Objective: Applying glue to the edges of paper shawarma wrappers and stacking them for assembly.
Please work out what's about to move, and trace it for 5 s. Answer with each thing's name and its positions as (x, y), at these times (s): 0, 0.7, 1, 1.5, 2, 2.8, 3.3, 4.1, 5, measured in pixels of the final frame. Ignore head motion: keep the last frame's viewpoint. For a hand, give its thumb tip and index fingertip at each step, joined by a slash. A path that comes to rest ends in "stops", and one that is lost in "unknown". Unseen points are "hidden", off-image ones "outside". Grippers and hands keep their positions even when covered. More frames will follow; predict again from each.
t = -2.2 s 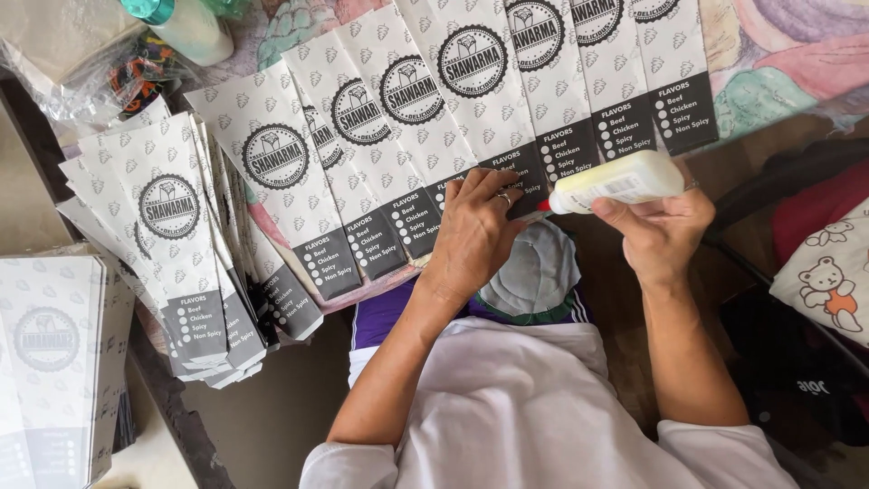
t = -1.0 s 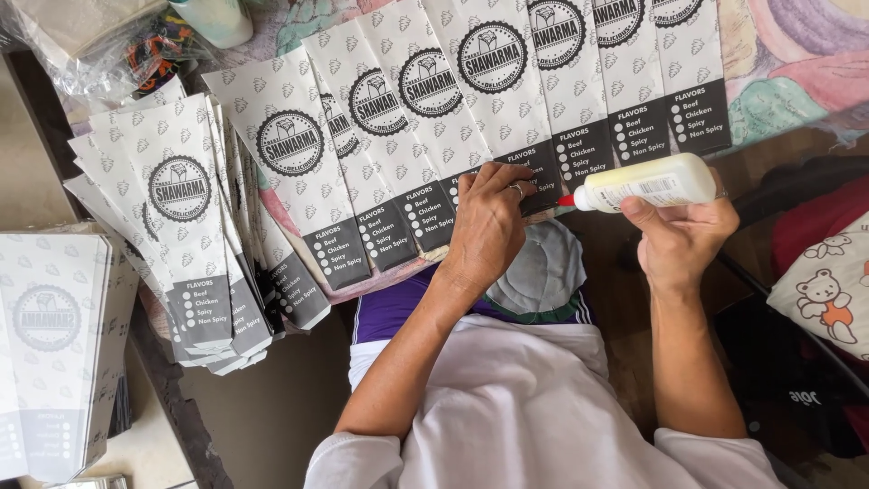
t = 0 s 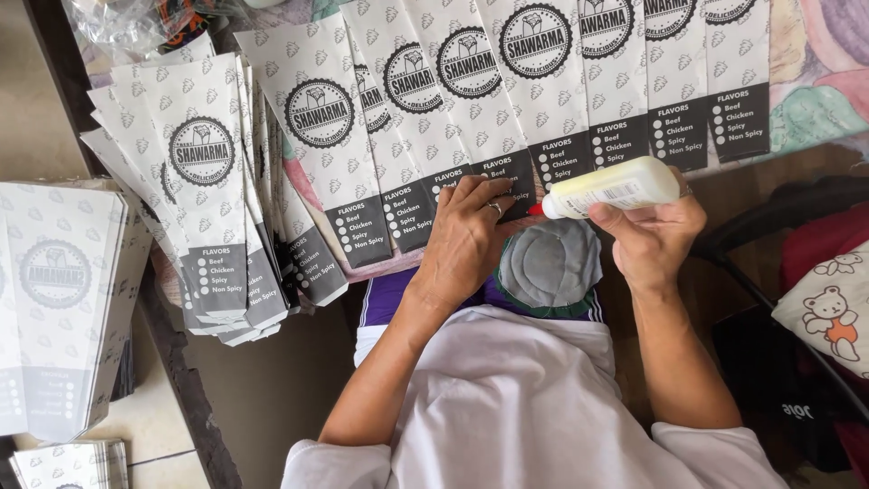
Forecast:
white glue bottle with red nozzle: (612, 189) (587, 196) (595, 194) (595, 199) (642, 192) (538, 204) (574, 198) (574, 197) (498, 210)
left hand: (526, 220)/(512, 205) (514, 235)/(510, 199) (516, 238)/(508, 198) (509, 214)/(511, 198) (496, 209)/(512, 194) (465, 248)/(460, 220) (467, 232)/(460, 218) (433, 229)/(460, 211) (424, 259)/(407, 231)
right hand: (594, 205)/(624, 179) (568, 213)/(601, 181) (577, 212)/(611, 182) (577, 215)/(612, 186) (627, 204)/(660, 171) (521, 222)/(550, 195) (558, 211)/(588, 182) (561, 212)/(587, 180) (489, 228)/(511, 199)

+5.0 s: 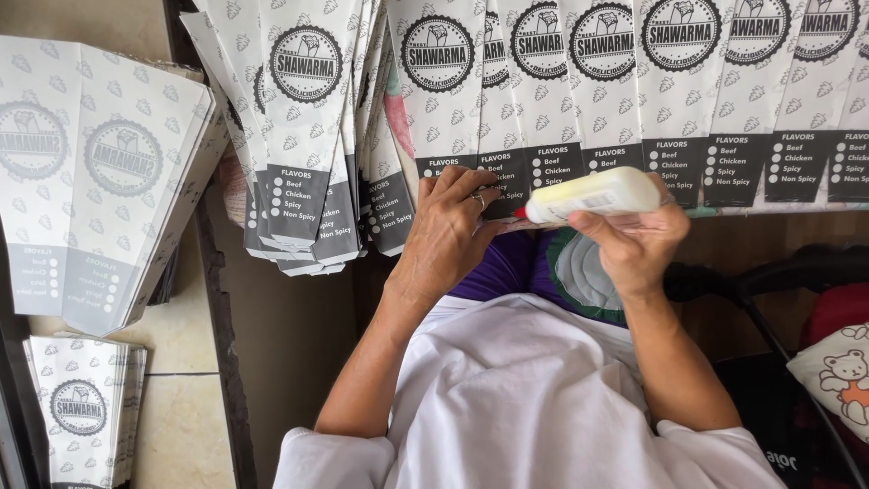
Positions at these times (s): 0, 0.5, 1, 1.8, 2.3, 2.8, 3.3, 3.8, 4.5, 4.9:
white glue bottle with red nozzle: (595, 197) (577, 201) (625, 194) (497, 201) (520, 206) (537, 203) (660, 162) outside outside outside
left hand: (506, 230)/(498, 198) (495, 209)/(498, 197) (467, 196)/(494, 189) (442, 237)/(441, 202) (439, 220)/(443, 203) (417, 212)/(443, 205) (437, 202)/(471, 191) (822, 198)/(851, 181) outside/(867, 184) outside/(845, 197)
right hand: (579, 214)/(612, 189) (563, 218)/(595, 196) (611, 205)/(640, 181) (492, 220)/(517, 192) (518, 222)/(541, 197) (530, 216)/(557, 192) (624, 179)/(636, 151) outside outside outside

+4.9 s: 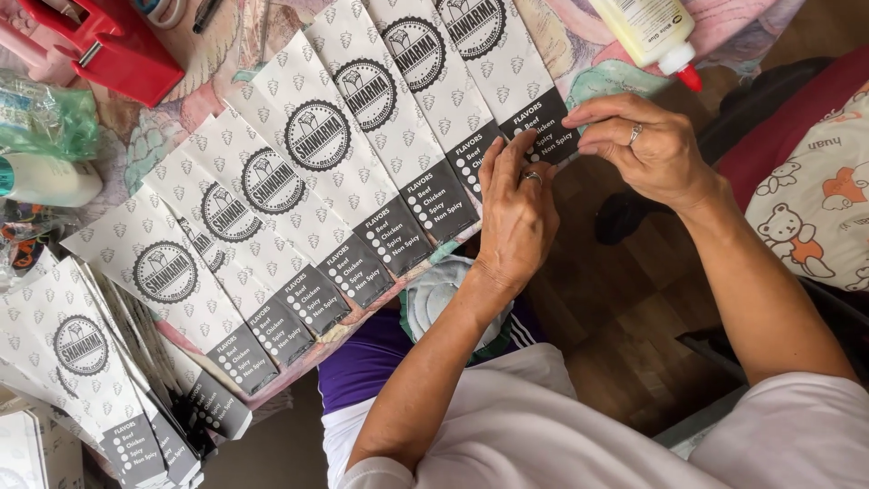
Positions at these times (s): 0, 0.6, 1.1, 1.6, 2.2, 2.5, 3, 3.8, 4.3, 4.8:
left hand: (553, 165)/(544, 173) (538, 169)/(532, 163) (533, 174)/(532, 147) (559, 150)/(534, 136) (564, 138)/(536, 123) (551, 151)/(532, 133) (554, 148)/(532, 107) (540, 160)/(538, 103) (518, 165)/(536, 105) (547, 156)/(533, 104)
right hand: (569, 141)/(572, 144) (572, 140)/(583, 131) (576, 108)/(585, 117) (561, 114)/(577, 101) (543, 73)/(568, 51) (573, 106)/(579, 101) (563, 120)/(580, 106) unknown

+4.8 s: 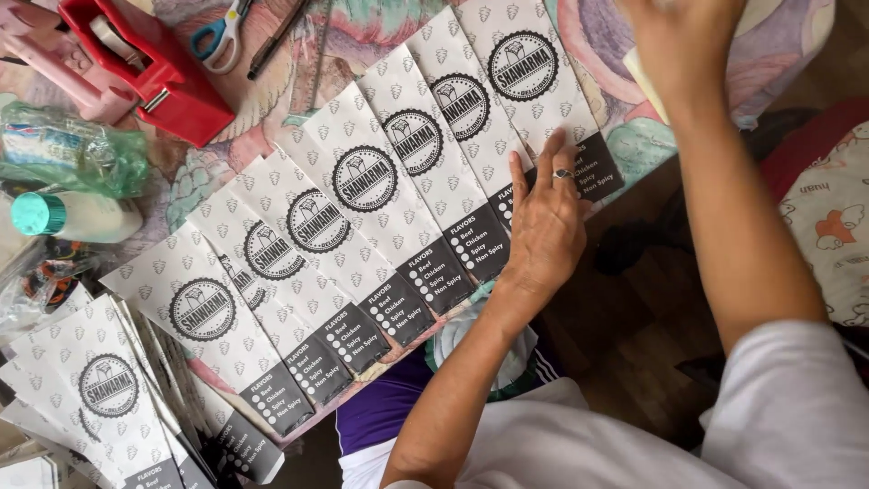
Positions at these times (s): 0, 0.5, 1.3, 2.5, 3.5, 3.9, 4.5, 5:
left hand: (585, 203)/(575, 156) (567, 205)/(572, 169) (528, 254)/(533, 236) (536, 240)/(530, 242) (534, 242)/(525, 228) (501, 278)/(499, 266) (493, 288)/(488, 289) (492, 274)/(487, 282)
right hand: (606, 22)/outside (615, 158)/(630, 137) (605, 184)/(598, 177) (553, 229)/(571, 224) (529, 233)/(558, 217) (536, 244)/(529, 237) (509, 279)/(504, 275) (502, 264)/(514, 267)

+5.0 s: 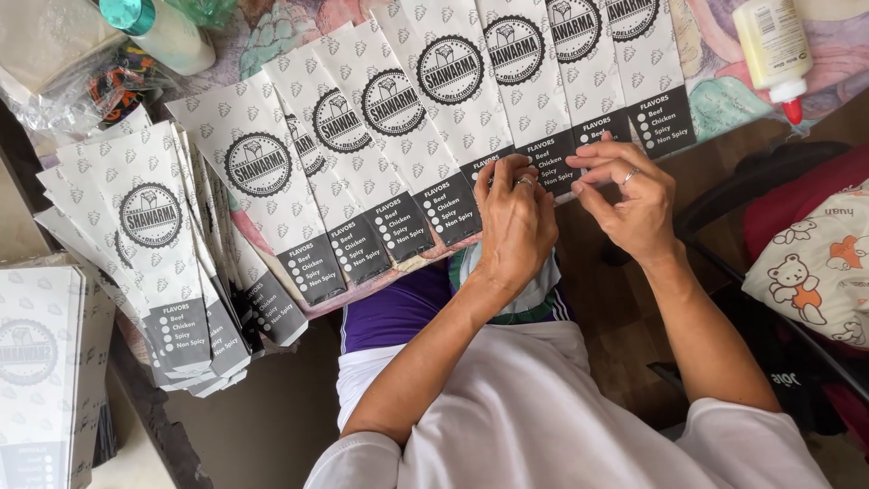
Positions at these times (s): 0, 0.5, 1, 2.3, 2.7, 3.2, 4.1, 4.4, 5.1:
left hand: (546, 196)/(540, 202) (535, 198)/(538, 191) (543, 201)/(541, 187) (484, 225)/(486, 216) (487, 228)/(491, 219) (490, 213)/(484, 222) (519, 207)/(495, 199) (503, 212)/(491, 206) (500, 213)/(493, 203)
right hand: (569, 179)/(581, 183) (573, 164)/(581, 165) (560, 167)/(578, 164) (511, 219)/(504, 209) (520, 218)/(513, 211) (519, 200)/(519, 205) (508, 192)/(517, 188) stops

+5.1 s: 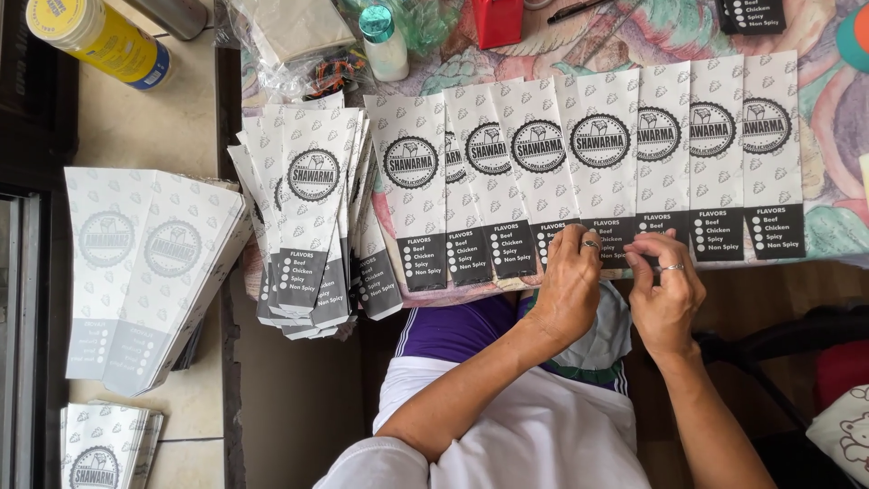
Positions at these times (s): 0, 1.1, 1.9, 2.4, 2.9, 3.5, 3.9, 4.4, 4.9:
left hand: (598, 268)/(596, 257) (551, 280)/(551, 279) (550, 275)/(542, 272) (565, 269)/(547, 261) (550, 270)/(549, 265) (508, 286)/(502, 271) (500, 289)/(502, 285) (500, 287)/(502, 284) (505, 280)/(496, 280)
right hand: (627, 247)/(634, 246) (579, 277)/(578, 272) (566, 257)/(583, 255) (578, 254)/(582, 257) (568, 256)/(583, 253) (520, 278)/(518, 263) (528, 283)/(527, 278) (530, 278)/(528, 277) (526, 269)/(537, 274)

